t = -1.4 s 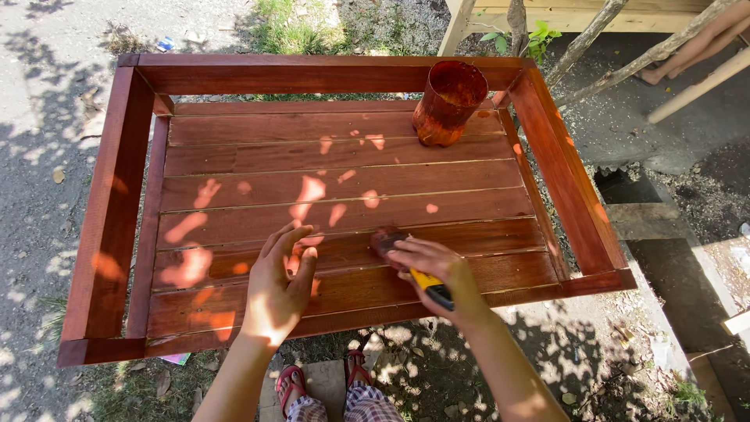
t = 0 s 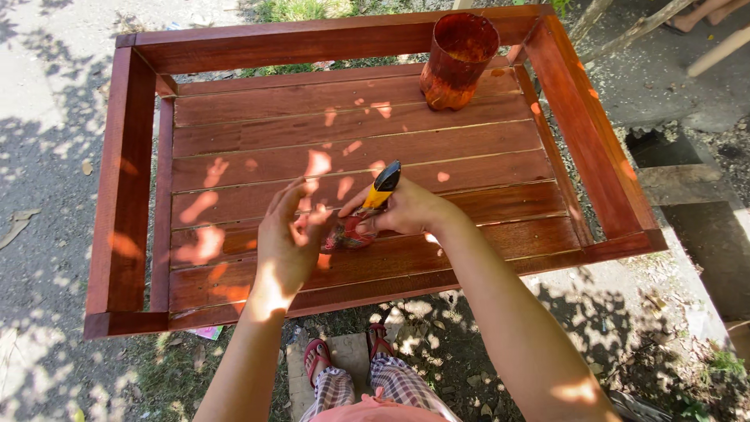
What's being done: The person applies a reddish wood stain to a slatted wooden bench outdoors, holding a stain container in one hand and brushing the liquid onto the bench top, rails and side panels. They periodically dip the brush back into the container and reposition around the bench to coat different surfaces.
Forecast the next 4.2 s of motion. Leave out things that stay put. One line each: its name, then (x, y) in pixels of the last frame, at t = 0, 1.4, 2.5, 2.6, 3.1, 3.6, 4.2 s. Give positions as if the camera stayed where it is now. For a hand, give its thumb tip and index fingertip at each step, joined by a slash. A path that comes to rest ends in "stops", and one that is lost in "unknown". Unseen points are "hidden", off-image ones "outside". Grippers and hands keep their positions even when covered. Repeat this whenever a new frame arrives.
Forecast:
paintbrush with yellow and black handle: (368, 209) (515, 189) (422, 190) (344, 195) (240, 197) (170, 199) (164, 205)
left hand: (317, 209)/(313, 186) (345, 215)/(343, 189) (204, 239)/(192, 214) (184, 245)/(168, 222) (154, 281)/(139, 254) (150, 275)/(125, 255) (153, 266)/(128, 249)
right hand: (362, 238)/(345, 213) (514, 219)/(507, 203) (396, 190)/(402, 174) (316, 200)/(321, 182) (213, 198)/(224, 189) (150, 206)/(154, 187) (136, 209)/(130, 189)

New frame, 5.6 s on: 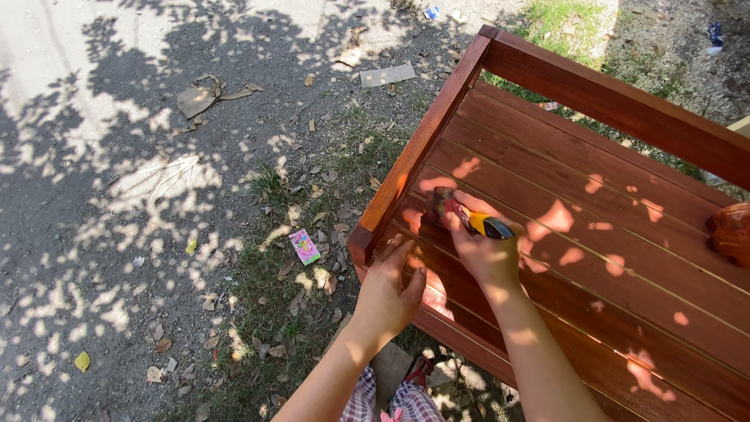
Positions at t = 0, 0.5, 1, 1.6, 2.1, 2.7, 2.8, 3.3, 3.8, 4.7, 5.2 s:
paintbrush with yellow and black handle: (469, 218) (519, 246) (501, 253) (728, 387) (575, 367) (606, 359) (665, 389) (469, 263) (602, 354) (655, 375) outside
left hand: (419, 270)/(410, 241) (425, 274)/(417, 243) (429, 280)/(424, 247) (472, 286)/(468, 252) (466, 277)/(467, 244) (470, 264)/(467, 232) (472, 265)/(470, 233) (436, 257)/(436, 230) (443, 253)/(442, 226) (501, 284)/(504, 255) (589, 338)/(594, 308)
right hand: (452, 214)/(456, 193) (497, 241)/(511, 220) (484, 240)/(496, 232) (704, 362)/(718, 359) (557, 342)/(559, 328) (576, 351)/(577, 331) (625, 373)/(629, 353) (457, 266)/(451, 245) (568, 355)/(565, 328) (619, 379)/(617, 344) outside

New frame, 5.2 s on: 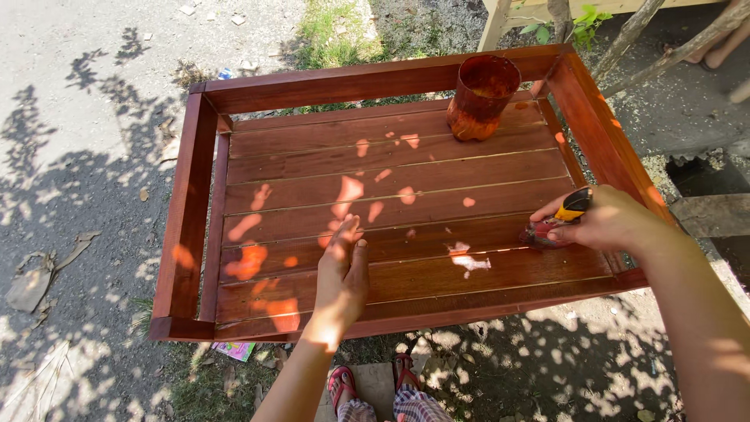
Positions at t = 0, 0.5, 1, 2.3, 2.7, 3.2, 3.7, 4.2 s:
paintbrush with yellow and black handle: (559, 218) (623, 82) (600, 14) (551, 30) (545, 111) (380, 182) (351, 177) (482, 176)
left hand: (362, 243)/(358, 219) (453, 166)/(443, 136) (472, 124)/(461, 72) (481, 125)/(456, 77) (407, 143)/(400, 111) (271, 173)/(266, 147) (245, 212)/(239, 188) (318, 202)/(315, 178)
right hand: (547, 239)/(537, 220) (598, 84)/(600, 92) (591, 1)/(587, 4) (552, 21)/(554, 25) (580, 103)/(567, 106) (392, 171)/(391, 174) (332, 179)/(347, 168) (461, 176)/(474, 167)

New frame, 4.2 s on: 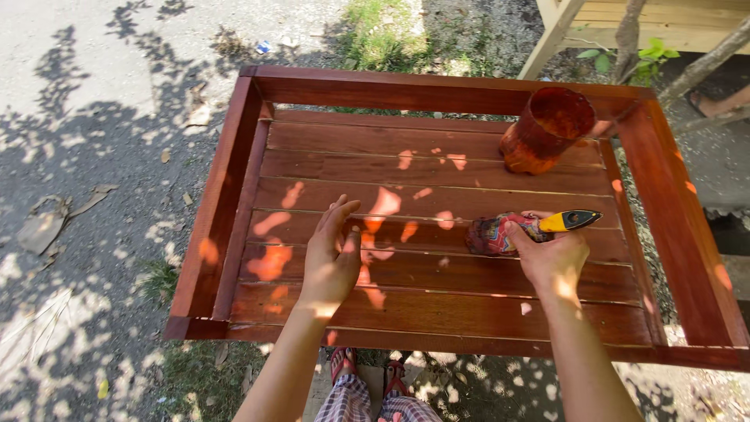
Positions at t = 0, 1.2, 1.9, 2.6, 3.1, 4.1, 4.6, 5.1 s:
paintbrush with yellow and black handle: (531, 227) (591, 280) (568, 269) (551, 265) (385, 278) (465, 280) (312, 237) (385, 198)
left hand: (354, 230)/(356, 203) (462, 251)/(471, 227) (474, 253)/(481, 231) (462, 255)/(465, 225) (355, 226)/(354, 200) (340, 245)/(338, 221) (278, 269)/(268, 243) (290, 260)/(281, 235)
right hand: (508, 224)/(523, 216) (582, 290)/(611, 253) (559, 280)/(588, 243) (548, 279)/(568, 244) (391, 286)/(393, 248) (464, 285)/(472, 251) (304, 237)/(308, 207) (370, 195)/(372, 177)

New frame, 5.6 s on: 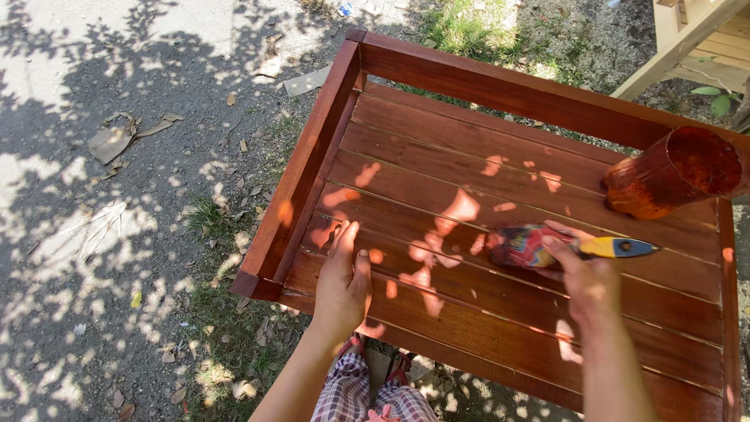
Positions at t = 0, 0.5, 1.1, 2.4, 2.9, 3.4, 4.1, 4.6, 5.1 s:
paintbrush with yellow and black handle: (566, 246) (361, 194) (386, 176) (573, 278) (721, 346) (405, 305) (481, 252) (734, 342) outside
left hand: (363, 254)/(359, 223) (336, 258)/(318, 229) (337, 254)/(317, 227) (385, 245)/(377, 213) (423, 255)/(418, 225) (386, 226)/(383, 193) (377, 215)/(375, 185) (480, 240)/(481, 209) (567, 252)/(565, 215)
right hand: (548, 240)/(551, 225) (347, 189)/(356, 172) (372, 169)/(380, 157) (550, 269)/(565, 257) (701, 328)/(720, 321) (412, 303)/(411, 261) (467, 241)/(481, 229) (716, 324)/(742, 321) outside

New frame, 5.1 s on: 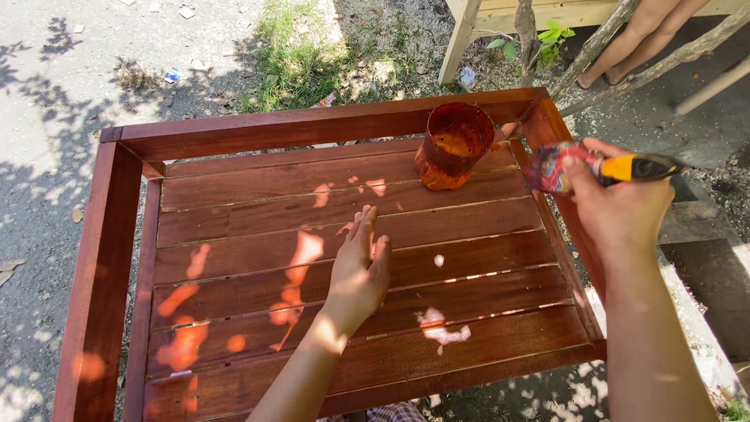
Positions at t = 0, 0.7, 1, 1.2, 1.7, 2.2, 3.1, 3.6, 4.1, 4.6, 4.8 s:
paintbrush with yellow and black handle: (600, 168) (464, 110) (459, 119) (465, 112) (533, 196) (447, 218) (490, 266) (439, 262) (204, 296) (294, 254) (355, 243)
left hand: (385, 239)/(372, 206) (417, 189)/(396, 151) (411, 192)/(391, 154) (410, 196)/(388, 157) (365, 213)/(345, 174) (298, 246)/(287, 205) (350, 253)/(340, 210) (297, 266)/(287, 225) (150, 311)/(123, 269) (165, 293)/(142, 250) (183, 289)/(162, 246)
right hand: (571, 161)/(587, 145) (446, 123)/(459, 114) (447, 134)/(464, 127) (450, 124)/(463, 120) (538, 182)/(536, 176) (438, 213)/(442, 202) (496, 273)/(489, 236) (447, 274)/(432, 234) (217, 309)/(184, 282) (293, 259)/(270, 241) (351, 246)/(333, 227)

